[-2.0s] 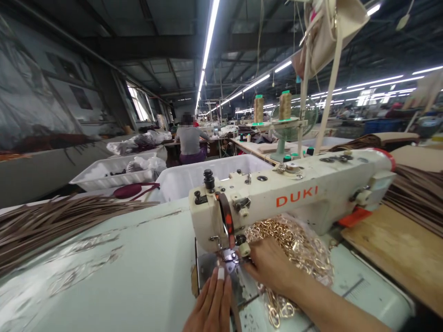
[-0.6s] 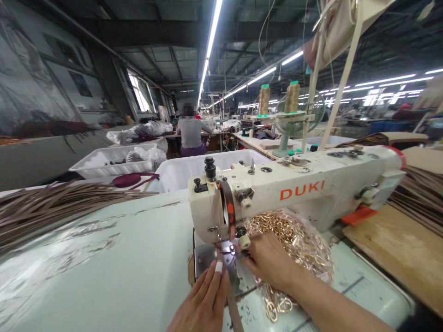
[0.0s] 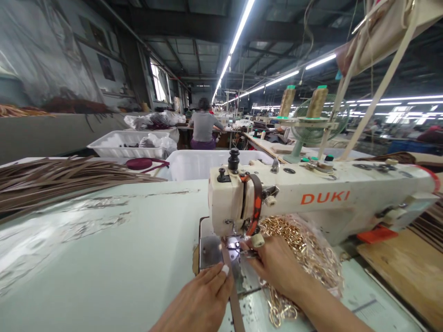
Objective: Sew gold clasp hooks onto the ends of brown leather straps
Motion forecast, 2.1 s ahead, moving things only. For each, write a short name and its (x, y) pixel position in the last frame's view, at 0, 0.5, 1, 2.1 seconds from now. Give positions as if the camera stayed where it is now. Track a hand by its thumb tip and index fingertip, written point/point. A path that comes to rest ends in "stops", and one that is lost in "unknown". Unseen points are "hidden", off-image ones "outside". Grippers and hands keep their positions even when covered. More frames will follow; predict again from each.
brown leather strap: (233, 295) (228, 270) (224, 252) (197, 209)
left hand: (227, 305)/(239, 278) (243, 314)/(237, 287) (231, 271)/(231, 278) (219, 255)/(221, 243)
right hand: (248, 247)/(251, 256) (247, 248)/(253, 260) (248, 250)/(253, 260) (243, 252)/(239, 247)

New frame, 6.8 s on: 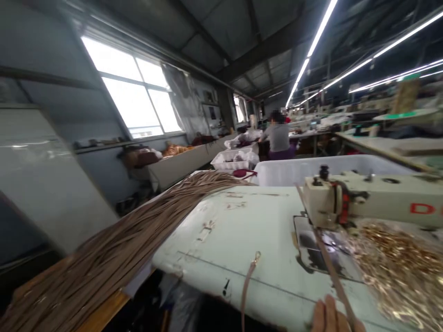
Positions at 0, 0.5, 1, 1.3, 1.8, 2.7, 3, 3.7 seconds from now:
brown leather strap: hidden (342, 302) (337, 300) (337, 302) (334, 293) hidden hidden (335, 290)

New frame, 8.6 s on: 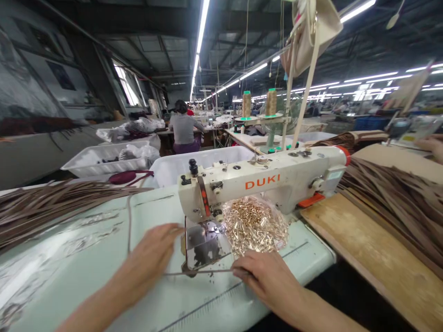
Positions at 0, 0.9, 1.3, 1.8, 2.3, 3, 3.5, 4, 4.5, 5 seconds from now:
brown leather strap: (129, 242) (153, 260) (165, 269) (154, 277) (144, 287) (134, 292) (136, 286) (141, 249) (164, 215) (177, 221)
gold clasp hook: hidden hidden (224, 270) (210, 296) (214, 314) (210, 317) (214, 320) (210, 286) (211, 273) (211, 263)
metal thread snips: (244, 272) (254, 264) (259, 259) (243, 323) (244, 290) (237, 323) (241, 331) (229, 278) hidden hidden
right hand: (239, 272)/(234, 275) (245, 209)/(245, 213) (230, 269)/(232, 264) (231, 310)/(211, 315) (218, 315)/(229, 308) (213, 325)/(207, 323) (215, 329)/(213, 327) (209, 285)/(214, 294) (213, 253)/(207, 260) (215, 253)/(210, 259)

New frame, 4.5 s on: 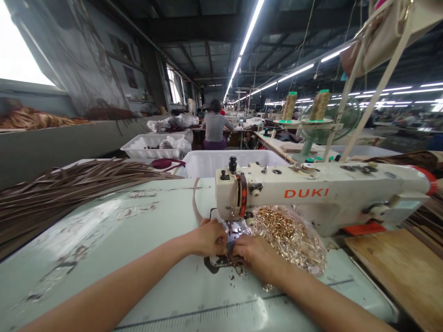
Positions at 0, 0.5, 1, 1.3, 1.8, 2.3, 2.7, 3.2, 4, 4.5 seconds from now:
brown leather strap: (195, 205) (206, 214) (230, 233) (231, 235) (229, 230) (227, 227) (224, 227) (226, 227) (207, 195) (196, 203)
gold clasp hook: (235, 276) (234, 266) (231, 249) (231, 250) (230, 245) (231, 239) (229, 237) (231, 236) (235, 234) (235, 232)
left hand: (225, 252)/(223, 248) (223, 258)/(230, 258) (227, 234)/(232, 235) (226, 235)/(232, 235) (222, 233)/(232, 233) (224, 229)/(228, 231) (227, 227)/(229, 232) (224, 228)/(226, 232) (223, 230)/(227, 229) (220, 235)/(228, 231)
right hand: (237, 256)/(230, 261) (239, 257)/(233, 261) (240, 243)/(232, 240) (240, 243)/(233, 239) (247, 233)/(250, 237) (238, 235)/(239, 229) (230, 245)/(236, 232) (240, 245)/(233, 245) (249, 240)/(237, 232) (244, 231)/(243, 226)

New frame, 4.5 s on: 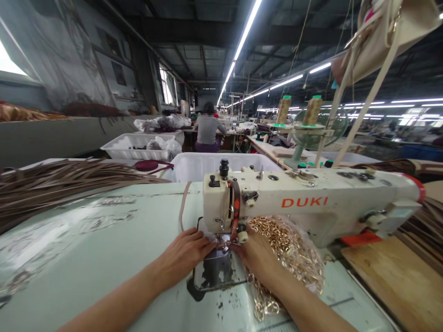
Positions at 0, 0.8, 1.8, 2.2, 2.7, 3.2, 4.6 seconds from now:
brown leather strap: (181, 212) (183, 210) (171, 224) (174, 211) (185, 211) (188, 216) (180, 219)
left hand: (208, 250)/(218, 245) (212, 247)/(219, 245) (199, 262)/(211, 258) (203, 252)/(217, 244) (219, 244)/(225, 248) (217, 254)/(223, 257) (206, 248)/(210, 245)
right hand: (236, 244)/(234, 238) (238, 242)/(229, 244) (230, 249)/(233, 237) (228, 251)/(226, 237) (229, 250)/(224, 241) (229, 248)/(227, 238) (222, 252)/(221, 243)

